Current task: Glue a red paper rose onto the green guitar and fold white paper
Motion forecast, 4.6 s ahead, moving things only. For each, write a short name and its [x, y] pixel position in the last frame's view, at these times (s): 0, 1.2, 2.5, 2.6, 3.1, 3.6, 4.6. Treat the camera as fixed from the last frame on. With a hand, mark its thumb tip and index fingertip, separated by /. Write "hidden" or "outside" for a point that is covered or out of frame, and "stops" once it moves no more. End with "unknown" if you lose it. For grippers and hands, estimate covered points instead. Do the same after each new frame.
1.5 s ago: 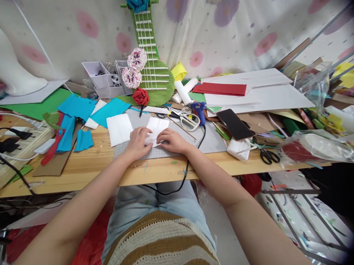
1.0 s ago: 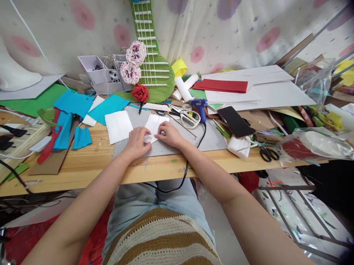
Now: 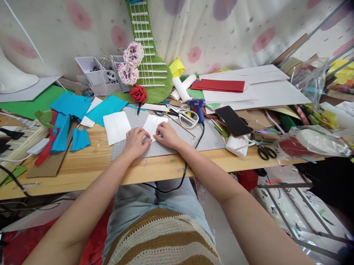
left hand: [150, 139]/[149, 138] [148, 136]/[149, 138] [152, 140]/[152, 137] [152, 140]/[152, 137] [154, 140]/[152, 136] [154, 140]/[150, 133] [161, 123]/[164, 115]
right hand: [155, 136]/[156, 136] [154, 136]/[156, 136] [159, 137]/[157, 125] [163, 135]/[160, 123] [156, 138]/[156, 123] [159, 137]/[162, 118] [164, 134]/[161, 117]

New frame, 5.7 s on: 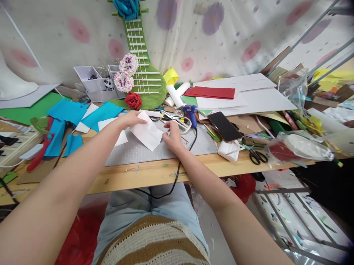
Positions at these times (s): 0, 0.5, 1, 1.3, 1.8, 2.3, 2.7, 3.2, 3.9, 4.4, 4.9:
white crepe paper piece: [147, 132] [143, 136] [144, 135] [144, 135] [148, 141] [157, 131] [158, 145] stops
left hand: [150, 124]/[146, 122] [152, 149]/[152, 138] [147, 145]/[152, 144] [151, 144]/[157, 141] [156, 139]/[160, 134] [157, 121]/[155, 121] [152, 137]/[151, 131] [153, 138]/[155, 136] [153, 138]/[155, 135] [153, 137]/[155, 133] [152, 137]/[156, 128]
right hand: [166, 135]/[162, 126] [165, 141]/[156, 137] [166, 140]/[159, 132] [166, 139]/[161, 134] [166, 135]/[164, 130] [162, 124]/[165, 123] [161, 131]/[163, 124] [160, 135]/[156, 135] stops

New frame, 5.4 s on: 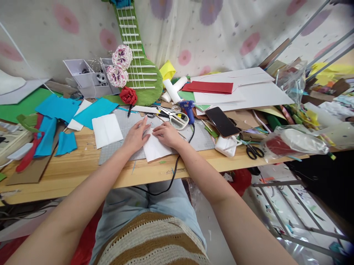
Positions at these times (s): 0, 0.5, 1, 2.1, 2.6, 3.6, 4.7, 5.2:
left hand: [149, 134]/[148, 115] [149, 134]/[149, 116] [148, 134]/[150, 120] [150, 135]/[154, 131] [150, 135]/[153, 132] [153, 141]/[156, 132] [152, 131]/[152, 128] [149, 130]/[150, 130]
right hand: [156, 135]/[151, 135] [158, 134]/[151, 134] [161, 132]/[154, 134] [158, 133]/[153, 134] [161, 135]/[154, 132] [172, 135]/[167, 137] [168, 136]/[159, 131] [171, 134]/[162, 130]

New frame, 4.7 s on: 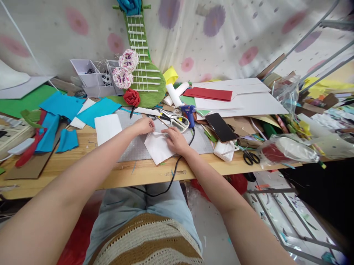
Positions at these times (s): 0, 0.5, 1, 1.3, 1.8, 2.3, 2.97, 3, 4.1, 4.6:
white crepe paper piece: [159, 147] [159, 146] [146, 131] stops
left hand: [154, 133]/[154, 130] [150, 132]/[151, 131] [146, 137]/[149, 130] [153, 144]/[153, 135] [149, 140]/[150, 138] [149, 137]/[148, 138] [147, 136]/[146, 138] [148, 136]/[146, 138] [147, 136]/[144, 138] [146, 137]/[147, 135]
right hand: [169, 139]/[161, 134] [172, 137]/[164, 132] [164, 143]/[157, 139] [159, 141]/[153, 136] [154, 142]/[151, 140] [154, 139]/[156, 137] [154, 133]/[157, 136] stops

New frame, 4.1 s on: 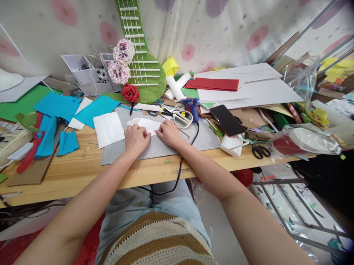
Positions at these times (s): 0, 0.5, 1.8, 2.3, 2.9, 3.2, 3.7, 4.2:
white crepe paper piece: [147, 126] [146, 126] [143, 128] [149, 132] [149, 131] [150, 133] [151, 132] [149, 129]
left hand: [149, 134]/[146, 135] [148, 134]/[149, 133] [128, 121]/[130, 119] [139, 121]/[143, 118] [138, 119]/[139, 119] [142, 121]/[142, 121] [147, 118]/[147, 117] [148, 107]/[150, 103]
right hand: [156, 131]/[159, 132] [155, 132]/[159, 131] [155, 126]/[156, 119] [156, 130]/[157, 129] [163, 129]/[157, 129] [163, 133]/[157, 136] [169, 135]/[159, 135] [159, 139]/[154, 138]

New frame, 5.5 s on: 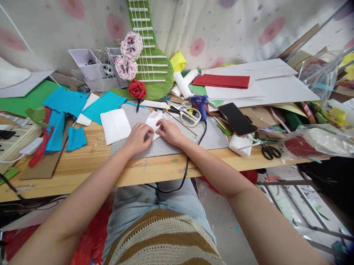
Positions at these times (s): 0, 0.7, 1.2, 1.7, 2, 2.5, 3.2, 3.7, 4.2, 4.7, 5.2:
right hand: [157, 131]/[156, 127] [156, 131]/[157, 129] [156, 132]/[157, 130] [156, 132]/[157, 130] [156, 132]/[157, 130] [157, 131]/[157, 130] [169, 133]/[160, 137] [166, 138]/[157, 142] [155, 139]/[158, 141] [156, 138]/[158, 141] [156, 139]/[157, 136]

